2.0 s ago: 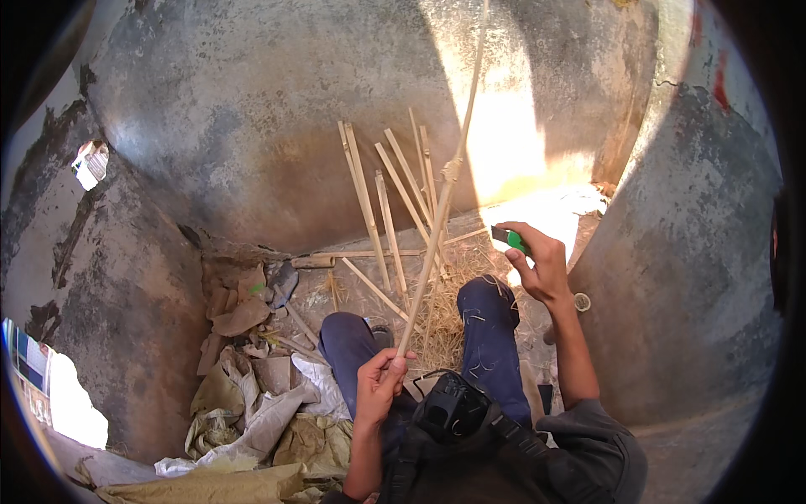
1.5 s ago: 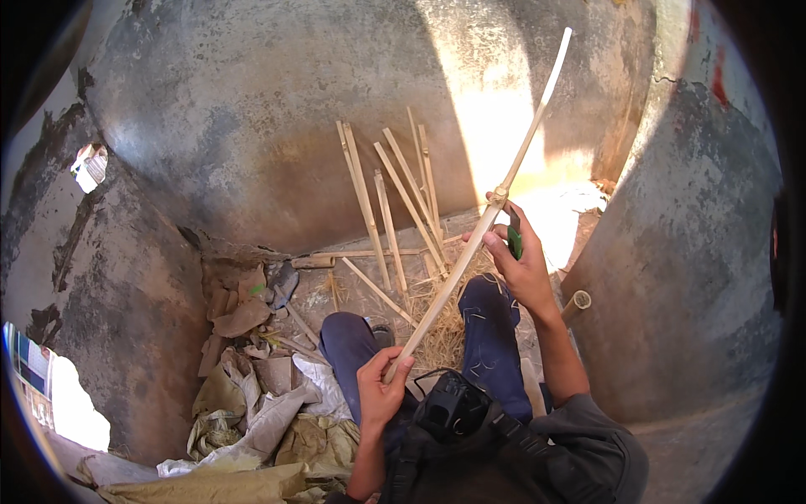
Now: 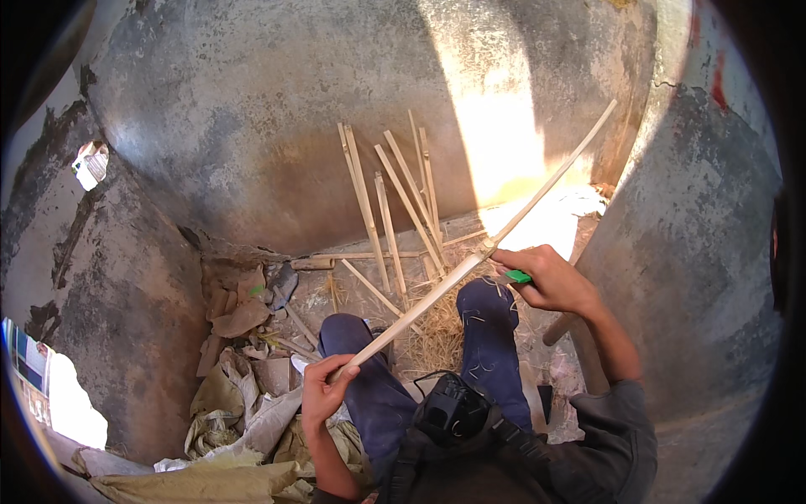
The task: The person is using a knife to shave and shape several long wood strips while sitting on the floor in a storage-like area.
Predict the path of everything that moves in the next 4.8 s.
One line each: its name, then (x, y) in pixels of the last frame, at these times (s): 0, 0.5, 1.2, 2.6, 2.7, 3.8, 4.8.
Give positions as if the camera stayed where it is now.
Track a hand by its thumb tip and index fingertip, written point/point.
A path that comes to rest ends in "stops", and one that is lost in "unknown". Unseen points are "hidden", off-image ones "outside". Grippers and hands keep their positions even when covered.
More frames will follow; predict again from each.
green utility knife: (515, 276) (503, 306) (507, 314) (451, 317) (449, 315) (441, 322) (449, 316)
thin bamboo strip with knot: (481, 255) (474, 287) (477, 306) (444, 161) (452, 160) (464, 153) (456, 185)
left hand: (357, 367)/(357, 360) (338, 376)/(337, 367) (334, 379)/(337, 370) (403, 338)/(397, 326) (407, 339)/(400, 326) (424, 349)/(424, 339) (419, 364)/(427, 354)
right hand: (518, 282)/(492, 257) (517, 303)/(490, 293) (516, 321)/(497, 321) (451, 332)/(452, 313) (449, 329)/(450, 310) (436, 334)/(446, 314) (446, 325)/(451, 309)

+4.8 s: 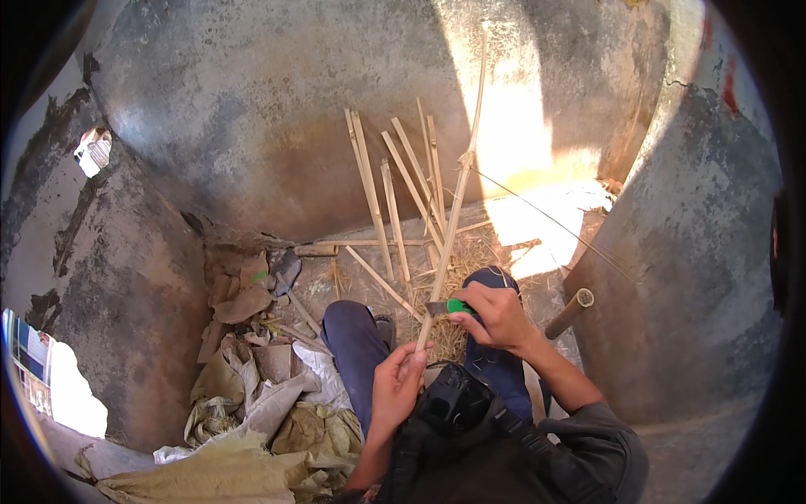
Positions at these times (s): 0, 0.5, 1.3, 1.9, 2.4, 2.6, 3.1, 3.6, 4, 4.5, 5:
green utility knife: (455, 305) (445, 330) (447, 326) (511, 218) (515, 210) (515, 214) (458, 315) (451, 317) (519, 224) (473, 305) (452, 327)
thin bamboo strip with knot: (465, 173) (474, 150) (474, 146) (497, 204) (497, 204) (501, 204) (472, 172) (474, 164) (496, 215) (489, 173) (494, 153)
left hand: (423, 354)/(431, 344) (432, 345)/(436, 345) (434, 340)/(429, 336) (439, 367)/(435, 362) (435, 369)/(432, 364) (428, 369)/(426, 365) (431, 340)/(433, 339) (438, 339)/(435, 339) (442, 367)/(438, 364) (436, 349)/(433, 342) (437, 344)/(428, 337)
right hand: (452, 315)/(457, 299) (441, 340)/(447, 322) (443, 334)/(451, 317) (507, 223)/(512, 216) (510, 212)/(513, 211) (520, 209)/(504, 227) (453, 324)/(459, 308) (448, 326)/(458, 311) (516, 230)/(519, 226) (467, 315)/(474, 301) (446, 339)/(455, 322)

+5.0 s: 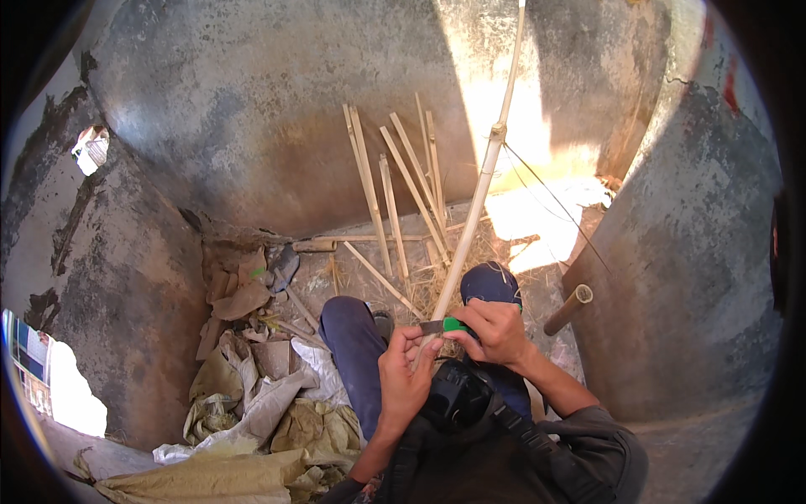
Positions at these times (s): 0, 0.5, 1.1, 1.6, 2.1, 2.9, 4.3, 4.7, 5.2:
green utility knife: (451, 324) (529, 216) (454, 316) (491, 253) (473, 292) (467, 307) (457, 315) (469, 290) (470, 300)
thin bamboo strip with knot: (494, 149) (506, 204) (504, 155) (495, 185) (496, 192) (512, 173) (493, 213) (484, 218) (469, 228)
left hand: (436, 341)/(426, 333) (438, 364)/(431, 355) (433, 338)/(424, 330) (432, 353)/(425, 346) (432, 356)/(426, 348) (435, 349)/(429, 334) (436, 335)/(431, 327) (432, 338)/(425, 329) (428, 347)/(424, 341)
right hand: (445, 335)/(454, 319) (525, 219)/(527, 214) (446, 326)/(456, 310) (486, 255)/(492, 247) (467, 295)/(473, 284) (459, 315)/(471, 300) (452, 325)/(462, 305) (461, 295)/(472, 280) (460, 307)/(470, 293)

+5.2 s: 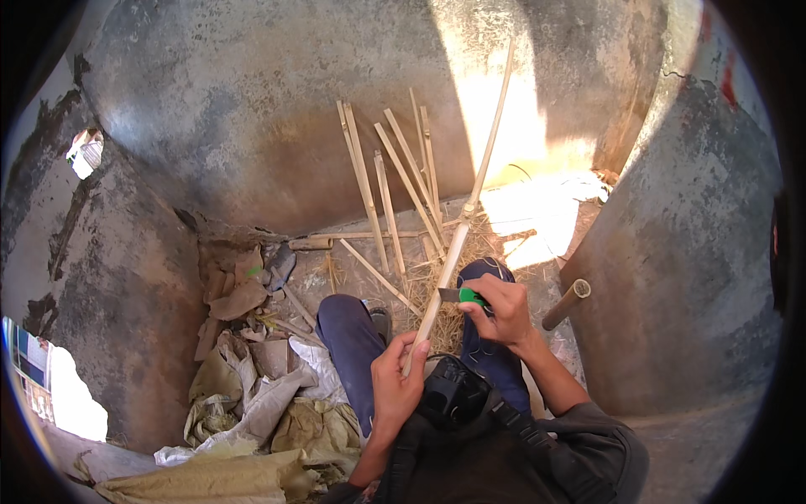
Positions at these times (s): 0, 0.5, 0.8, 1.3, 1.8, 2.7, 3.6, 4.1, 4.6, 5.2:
green utility knife: (467, 296) (453, 302) (481, 253) (469, 287) (454, 303) (485, 251) (493, 282) (466, 247) (459, 243) (478, 237)
thin bamboo strip with knot: (465, 223) (468, 216) (469, 239) (469, 231) (471, 215) (474, 238) (380, 215) (447, 226) (444, 226) (450, 223)
left hand: (425, 344)/(422, 338) (425, 338)/(432, 331) (426, 353)/(434, 347) (428, 348)/(434, 342) (427, 341)/(425, 333) (432, 353)/(439, 349) (376, 329)/(374, 326) (400, 334)/(395, 329) (398, 336)/(396, 333) (398, 336)/(405, 334)
right hand: (457, 304)/(467, 289) (446, 313)/(456, 294) (477, 260)/(484, 247) (463, 293)/(464, 282) (447, 313)/(457, 295) (476, 254)/(481, 246) (478, 293)/(475, 286) (446, 252)/(453, 205) (450, 252)/(451, 209) (470, 246)/(451, 196)

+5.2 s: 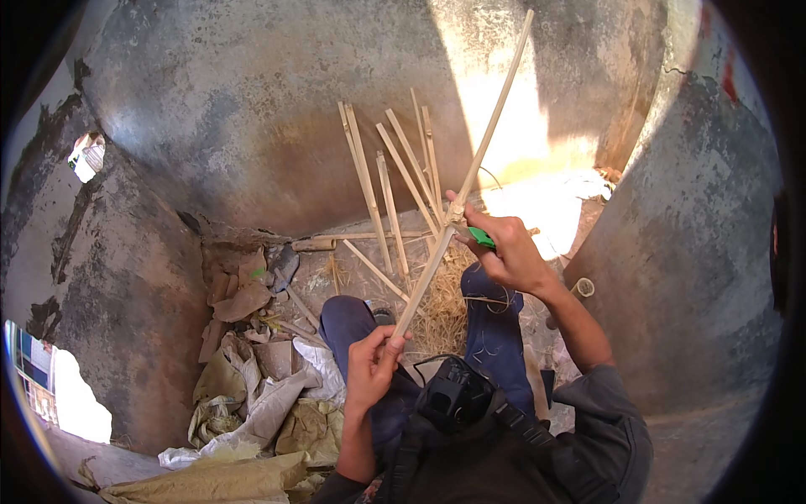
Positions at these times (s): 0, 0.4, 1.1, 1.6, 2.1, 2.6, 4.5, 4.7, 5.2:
green utility knife: (480, 237) (539, 177) (488, 213) (442, 250) (421, 313) (424, 328) stops
thin bamboo strip with knot: (451, 224) (260, 160) (285, 285) (312, 290) stops
wide split bamboo strip: (379, 275) (379, 275) (379, 275) (379, 275) (377, 269) (380, 274) (379, 277) (379, 261) (351, 263)
left hand: (401, 337)/(408, 336) (295, 271)/(305, 268) (309, 334)/(298, 335) (325, 284)/(323, 277) (454, 358)/(448, 367) (446, 354)/(436, 369) (444, 354)/(438, 367) (432, 339)/(427, 339) (342, 230)/(323, 243)
right hand: (471, 246)/(452, 196) (505, 176)/(499, 162) (480, 221)/(476, 215) (443, 259)/(450, 259) (422, 319)/(422, 313) (421, 336)/(424, 326) (418, 335)/(424, 334) (423, 338)/(421, 332) (430, 331)/(425, 323)

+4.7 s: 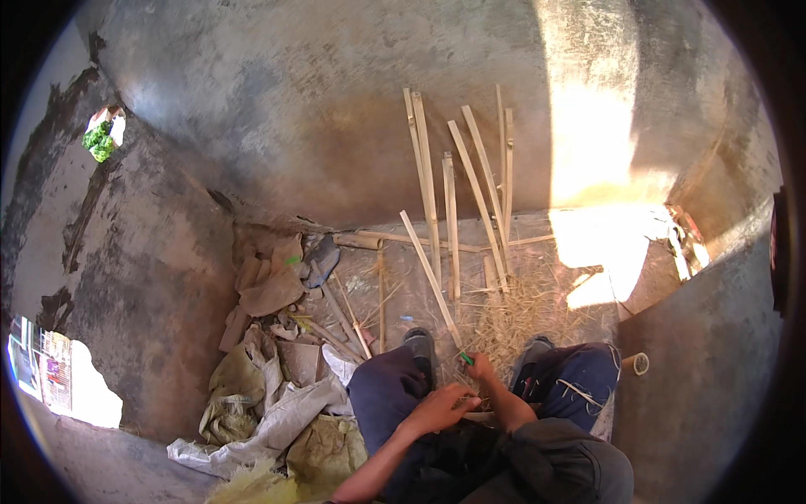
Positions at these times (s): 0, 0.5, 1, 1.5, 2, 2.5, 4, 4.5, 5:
green utility knife: (466, 359) (467, 359) (481, 345) (509, 296) (514, 272) (516, 282) (595, 261) (605, 295) (662, 240)
wide split bamboo strip: (431, 277) (401, 286) (393, 248) (304, 178) (357, 202) (355, 171) (333, 317) (467, 445) (518, 388)
left hand: (477, 402)/(471, 394) (395, 246)/(371, 251) (372, 203)/(366, 211) (221, 137)/(230, 137) (256, 122)/(271, 128) (229, 9)/(264, 33) (484, 127)/(459, 191) (519, 362)/(517, 348) (357, 418)/(341, 388)
right hand: (462, 365)/(461, 357) (472, 363)/(468, 353) (477, 348)/(479, 332) (503, 303)/(500, 302) (489, 279)/(496, 245) (492, 291)/(489, 273) (574, 260)/(564, 242) (581, 291)/(548, 271) (654, 214)/(627, 215)

